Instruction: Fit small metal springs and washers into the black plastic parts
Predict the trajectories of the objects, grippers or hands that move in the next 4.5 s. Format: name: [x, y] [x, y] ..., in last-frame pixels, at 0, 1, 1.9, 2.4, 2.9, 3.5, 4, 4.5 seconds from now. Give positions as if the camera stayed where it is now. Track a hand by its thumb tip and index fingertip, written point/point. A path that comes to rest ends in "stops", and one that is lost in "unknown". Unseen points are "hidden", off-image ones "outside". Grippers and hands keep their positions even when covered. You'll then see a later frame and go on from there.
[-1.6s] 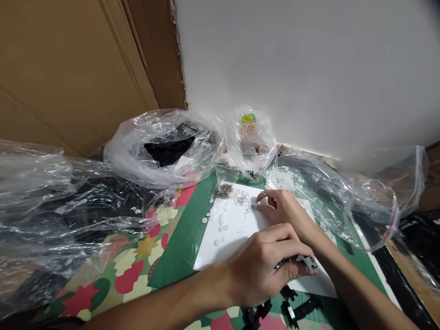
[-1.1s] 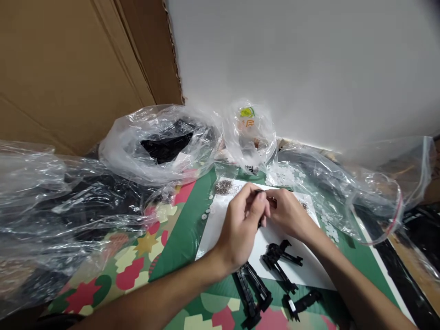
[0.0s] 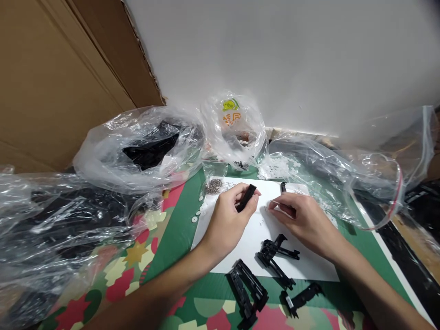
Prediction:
long black plastic part: [245, 198] [253, 204] [256, 203] [253, 203] [251, 205] [257, 207] [265, 208] [268, 213]
left hand: [261, 194]/[259, 202] [273, 199]/[266, 212] [277, 200]/[263, 215] [274, 198]/[267, 213] [271, 199]/[267, 210] [266, 196]/[270, 210] [272, 200]/[272, 213] [277, 203]/[276, 217]
right hand: [272, 209]/[270, 215] [277, 201]/[280, 210] [286, 210]/[273, 217] [275, 207]/[275, 213] [270, 207]/[273, 212] [281, 205]/[279, 207] [284, 207]/[282, 211] [283, 207]/[283, 212]

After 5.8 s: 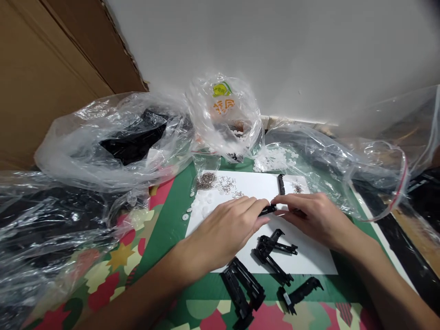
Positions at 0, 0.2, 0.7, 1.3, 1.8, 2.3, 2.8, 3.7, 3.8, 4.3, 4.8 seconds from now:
long black plastic part: [265, 210] [266, 214] [267, 213] [269, 208] [268, 209] [266, 209] [262, 200] hidden hidden hidden hidden
long black plastic part: [274, 267] [274, 267] [274, 267] [274, 267] [274, 267] [274, 267] [274, 267] [274, 267] [274, 267] [274, 267] [267, 243]
thin metal pin tool: hidden hidden [292, 190] [290, 188] [288, 192] [300, 190] hidden hidden hidden [329, 282] [300, 260]
left hand: [270, 220]/[273, 210] [267, 222]/[268, 217] [262, 221]/[261, 222] [257, 218]/[261, 220] [263, 220]/[261, 223] [265, 217]/[262, 218] [267, 207]/[271, 198] [273, 231]/[277, 237] [273, 228]/[277, 235] [268, 219]/[275, 218] [269, 216]/[277, 218]
right hand: [282, 211]/[271, 205] [285, 207]/[277, 200] [282, 192]/[278, 211] [277, 193]/[276, 210] [278, 195]/[277, 212] [291, 191]/[288, 211] [281, 207]/[278, 192] outside outside [313, 261]/[311, 253] [292, 244]/[283, 237]

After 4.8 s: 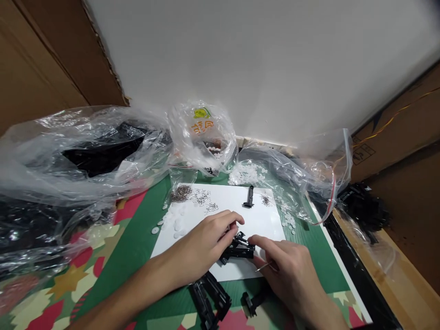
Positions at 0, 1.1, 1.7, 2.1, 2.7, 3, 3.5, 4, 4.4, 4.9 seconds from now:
long black plastic part: [234, 251] [229, 207] [235, 207] [241, 215] [241, 217] [240, 219] [263, 277] [257, 279] [251, 268] [250, 264]
left hand: [239, 227]/[246, 229] [236, 208]/[240, 210] [235, 213]/[241, 214] [233, 219]/[244, 219] [233, 222]/[245, 224] [233, 225]/[244, 229] [265, 281]/[265, 277] [263, 280]/[264, 274] [258, 274]/[265, 266] [259, 270]/[264, 262]
right hand: [258, 252]/[251, 247] [279, 223]/[278, 222] [281, 222]/[277, 227] [252, 220]/[251, 223] [248, 216]/[249, 215] [247, 216]/[243, 216] [216, 210]/[220, 213] [197, 213]/[196, 214] [200, 211]/[199, 212] [201, 212]/[199, 214]

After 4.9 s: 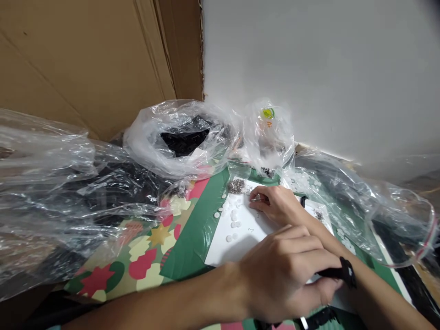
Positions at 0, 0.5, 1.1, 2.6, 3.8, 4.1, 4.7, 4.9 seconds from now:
long black plastic part: [337, 272] [288, 195] [248, 156] [301, 221] [300, 218] [304, 218] [284, 194] [283, 194]
left hand: [343, 282]/[342, 275] [296, 201]/[296, 197] [253, 154]/[253, 171] [307, 224]/[303, 228] [310, 225]/[302, 229] [311, 224]/[308, 231] [284, 187]/[286, 200] [284, 190]/[283, 201]
right hand: [254, 202]/[251, 203] [255, 195]/[255, 198] [262, 193]/[261, 196] [329, 217]/[321, 224] [308, 220]/[313, 220] [306, 224]/[313, 221] [348, 202]/[340, 214] [338, 217]/[335, 229]

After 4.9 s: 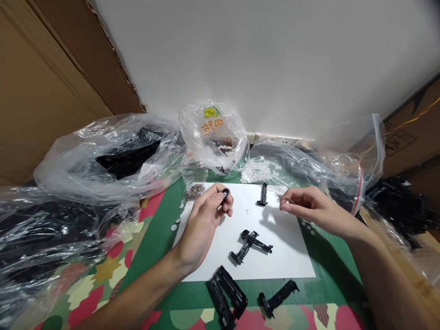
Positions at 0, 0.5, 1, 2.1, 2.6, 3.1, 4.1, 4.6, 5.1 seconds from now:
long black plastic part: [223, 199] [225, 201] [232, 201] [251, 221] [243, 220] [241, 215] [238, 217] [245, 217] [249, 219]
small black plastic cap: hidden hidden hidden [274, 227] [249, 216] [242, 209] [239, 213] hidden hidden
left hand: [224, 194]/[223, 206] [227, 191]/[225, 206] [234, 192]/[233, 202] [254, 214]/[260, 222] [250, 215]/[259, 220] [247, 211]/[258, 213] [236, 212]/[240, 222] [251, 217]/[253, 227] [252, 222]/[257, 229]
right hand: [281, 204]/[285, 215] [324, 243]/[334, 262] [364, 236]/[364, 235] [284, 235]/[278, 240] [266, 226]/[255, 230] [264, 217]/[254, 223] [259, 215]/[275, 237] [254, 213]/[263, 230] [254, 216]/[262, 230]

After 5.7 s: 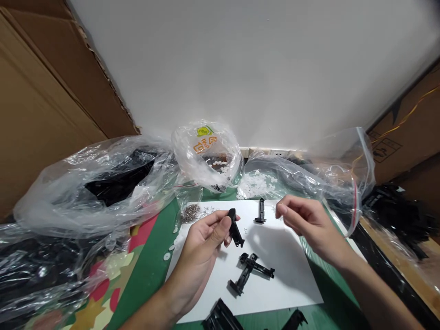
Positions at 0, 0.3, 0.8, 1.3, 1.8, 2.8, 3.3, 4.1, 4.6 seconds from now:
long black plastic part: [235, 229] [238, 221] [236, 213] [238, 213] [240, 216] [255, 221] [248, 218] [246, 221] [251, 223]
left hand: [231, 215]/[234, 218] [227, 210]/[226, 217] [237, 222]/[227, 227] [242, 226]/[233, 231] [240, 232]/[234, 236] [255, 239]/[256, 244] [242, 231]/[251, 236] [252, 236]/[251, 239] [250, 229]/[246, 221]
right hand: [280, 207]/[282, 225] [298, 211]/[307, 223] [292, 220]/[292, 222] [288, 217]/[289, 224] [283, 231]/[287, 238] [262, 235]/[255, 239] [255, 245]/[257, 237] [262, 238]/[256, 237] [258, 239]/[258, 241]

